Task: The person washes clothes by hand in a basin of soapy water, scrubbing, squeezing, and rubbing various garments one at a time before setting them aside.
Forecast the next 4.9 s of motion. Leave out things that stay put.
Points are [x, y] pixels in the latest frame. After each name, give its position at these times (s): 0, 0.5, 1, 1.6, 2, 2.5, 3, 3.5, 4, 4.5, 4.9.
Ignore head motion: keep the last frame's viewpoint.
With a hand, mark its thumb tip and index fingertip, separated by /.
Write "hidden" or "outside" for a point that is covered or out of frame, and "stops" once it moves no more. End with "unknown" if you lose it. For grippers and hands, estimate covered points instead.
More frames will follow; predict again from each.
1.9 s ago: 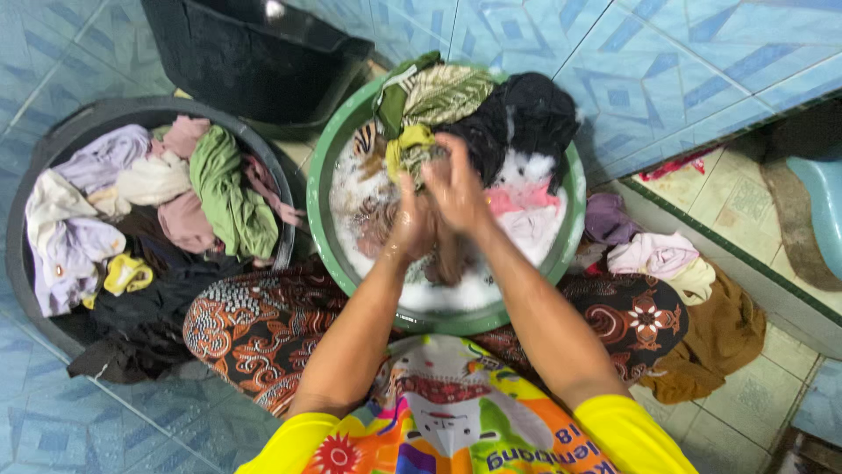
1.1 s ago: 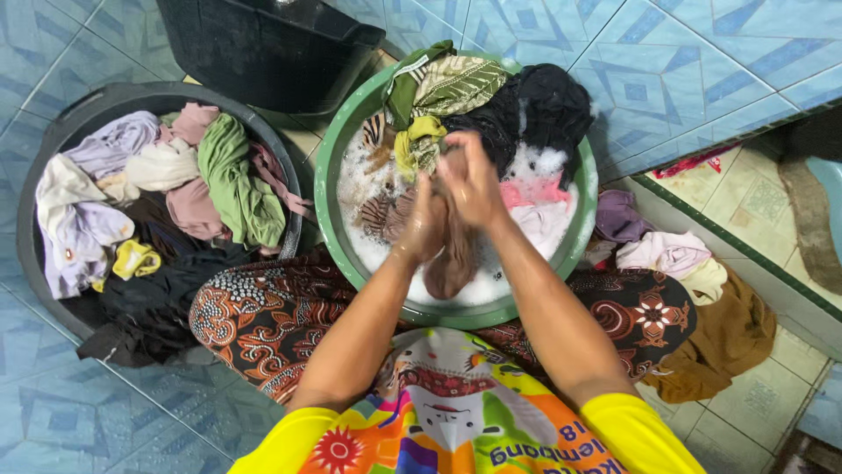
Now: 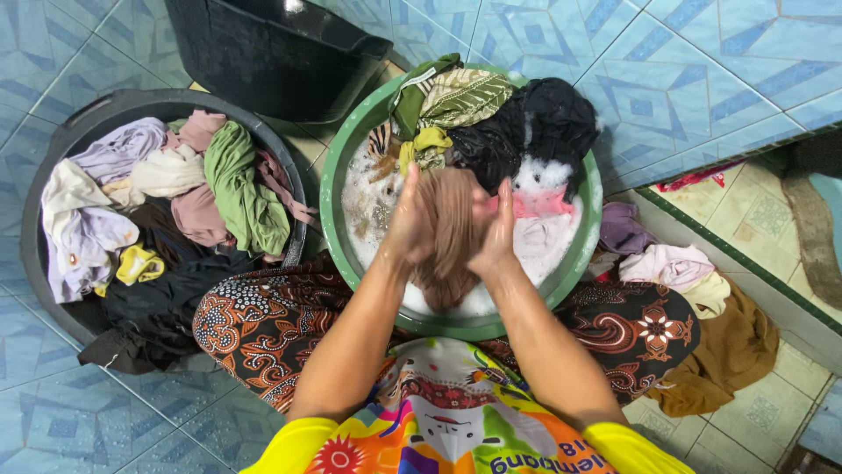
pinkish-brown garment: [447, 234] [449, 253] [447, 252] [431, 216] [323, 177] [476, 197] [457, 230] [443, 232] [454, 171] [454, 223] [459, 223]
left hand: [408, 163]/[469, 176] [420, 196]/[454, 200] [433, 195]/[463, 196] [389, 153]/[414, 154] [193, 134]/[220, 107] [421, 209]/[380, 184] [461, 264]/[440, 230] [458, 262]/[451, 254] [444, 209]/[432, 174] [463, 262]/[435, 217] [458, 260]/[435, 208]
right hand: [509, 179]/[458, 177] [426, 173]/[439, 156] [471, 168]/[456, 155] [450, 174]/[413, 172] [451, 274]/[436, 243] [524, 171]/[517, 144] [441, 235]/[449, 222] [440, 221]/[441, 203] [478, 206]/[488, 128] [455, 243]/[457, 225] [455, 246]/[461, 226]

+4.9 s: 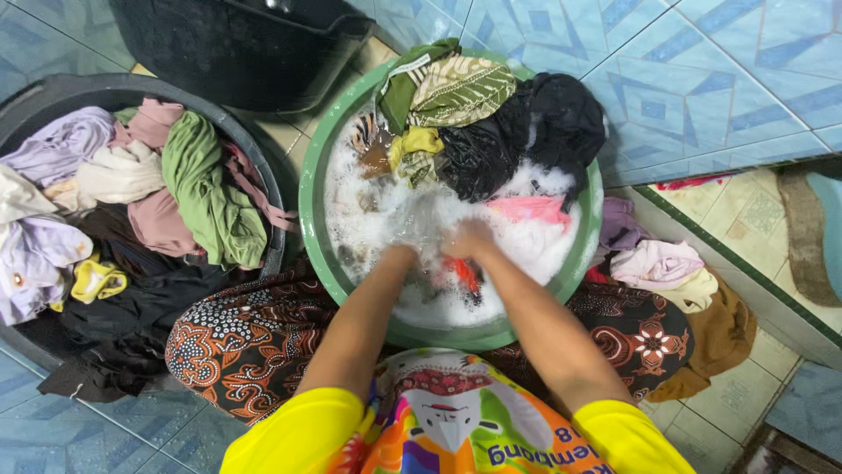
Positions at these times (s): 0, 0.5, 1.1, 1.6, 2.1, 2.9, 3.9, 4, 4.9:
pinkish-brown garment: [452, 236] [475, 257] [457, 284] [463, 255] [458, 232] [439, 205] [408, 200] [410, 207] [458, 242]
left hand: [446, 264]/[420, 208] [478, 206]/[443, 171] [455, 239]/[452, 223] [439, 290]/[452, 269] [462, 264]/[480, 233] [452, 238]/[443, 218] [454, 226]/[450, 210] [458, 241]/[453, 220] [417, 204]/[427, 199]
right hand: [444, 252]/[449, 230] [501, 326]/[501, 272] [509, 296]/[433, 281] [504, 238]/[498, 221] [442, 230]/[439, 200] [440, 244]/[448, 204] [417, 269]/[418, 240] [442, 285]/[433, 239] [508, 276]/[471, 225]

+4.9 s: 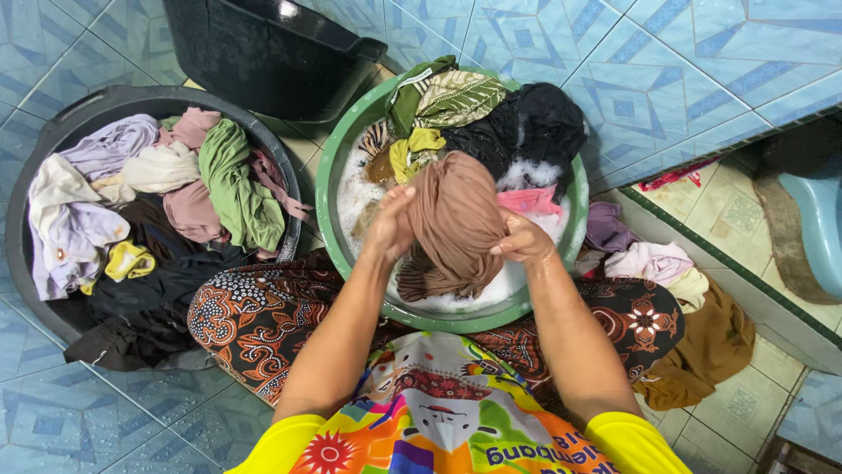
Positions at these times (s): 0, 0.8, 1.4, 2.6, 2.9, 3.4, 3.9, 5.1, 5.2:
pinkish-brown garment: [454, 221] [452, 226] [459, 155] [445, 223] [443, 233] [503, 171] [430, 252] [463, 202] [450, 218]
left hand: [417, 186]/[427, 186] [440, 212]/[461, 165] [449, 205]/[426, 172] [456, 258]/[445, 236] [444, 272]/[431, 262] [445, 191]/[426, 153] [421, 278]/[416, 252] [453, 203]/[435, 170] [433, 216]/[426, 186]
right hand: [499, 250]/[466, 208] [442, 224]/[445, 158] [479, 138]/[484, 113] [441, 257]/[433, 238] [450, 227]/[440, 210] [553, 198]/[572, 118] [447, 247]/[433, 227] [507, 202]/[495, 157] [482, 226]/[463, 193]

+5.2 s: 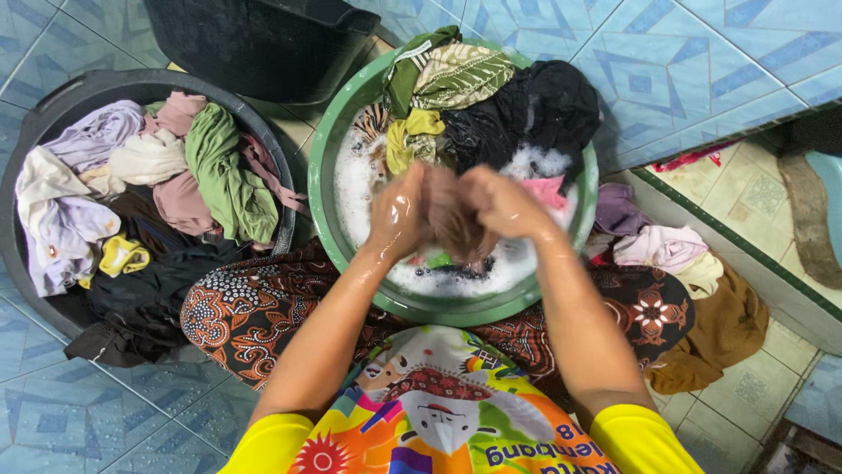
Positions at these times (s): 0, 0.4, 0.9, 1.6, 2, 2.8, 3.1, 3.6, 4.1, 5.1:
pinkish-brown garment: [450, 211] [422, 240] [448, 221] [468, 203] [413, 223] [465, 200] [500, 190] [419, 233] [459, 232] [438, 153]
left hand: [432, 209]/[423, 177] [426, 271]/[427, 247] [427, 266]/[425, 249] [457, 196]/[441, 166] [423, 262]/[405, 210] [460, 218]/[421, 184] [467, 198]/[444, 150] [414, 260]/[413, 226] [411, 288]/[412, 249] [440, 139]/[453, 104]
right hand: [484, 217]/[464, 182] [444, 237]/[441, 221] [447, 221]/[435, 183] [497, 216]/[479, 161] [437, 233]/[432, 206] [483, 231]/[487, 180] [567, 198]/[572, 123] [450, 242]/[439, 224] [461, 224]/[444, 193] [430, 258]/[422, 231]

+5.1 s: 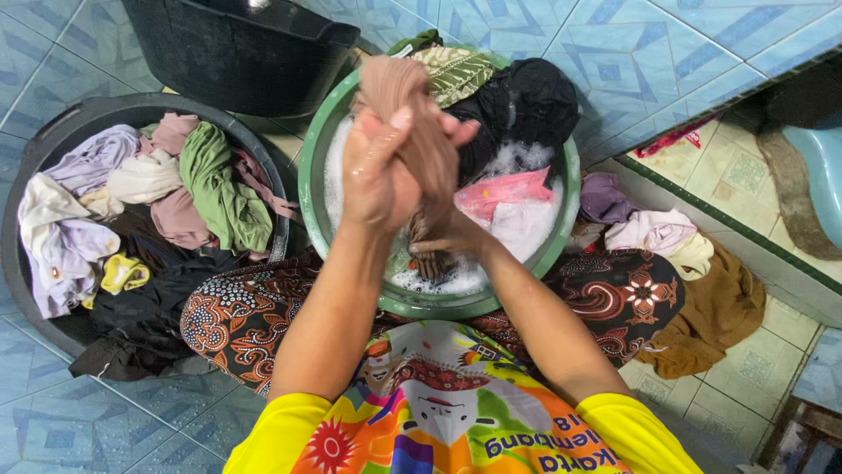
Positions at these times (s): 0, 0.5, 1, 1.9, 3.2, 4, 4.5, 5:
pinkish-brown garment: [418, 145] [402, 196] [422, 213] [432, 212] [432, 232] [425, 254] [430, 226] [434, 247]
left hand: [406, 122]/[420, 91] [405, 232]/[371, 193] [414, 234]/[403, 229] [432, 181]/[442, 174] [410, 182]/[436, 187] [421, 196]/[435, 210] [425, 172]/[440, 172] [421, 205]/[436, 206]
right hand: [422, 251]/[413, 226] [452, 224]/[452, 195] [454, 218]/[451, 205] [470, 197]/[450, 208] [399, 154]/[407, 153] [412, 164]/[414, 159] [474, 174]/[454, 176] [417, 167]/[426, 152]

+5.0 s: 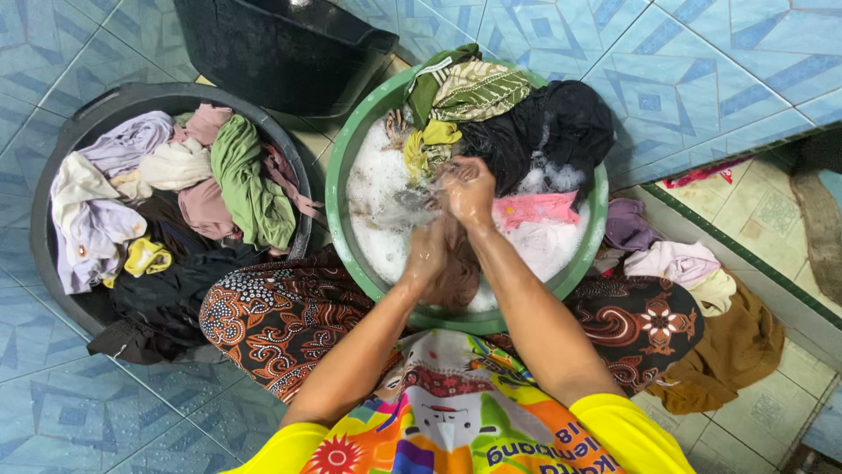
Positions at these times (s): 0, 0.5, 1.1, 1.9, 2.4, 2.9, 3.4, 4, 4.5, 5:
pinkish-brown garment: [454, 257] [448, 258] [436, 217] [466, 216] [463, 205] [459, 192] [478, 180] [474, 186] [471, 191] [473, 242]
left hand: [444, 214]/[458, 216] [447, 208]/[461, 220] [390, 139]/[426, 143] [431, 220]/[397, 194] [444, 268]/[431, 248] [467, 252]/[443, 181] [460, 208]/[439, 174] [456, 279]/[439, 232] [485, 239]/[435, 173] [456, 180]/[465, 170]
right hand: [441, 177]/[451, 162] [472, 165]/[455, 165] [447, 188]/[416, 194] [508, 186]/[513, 164] [442, 235]/[439, 211] [471, 180]/[451, 145] [509, 175]/[509, 114] [453, 242]/[446, 219] [483, 204]/[471, 151] [509, 305]/[490, 231]

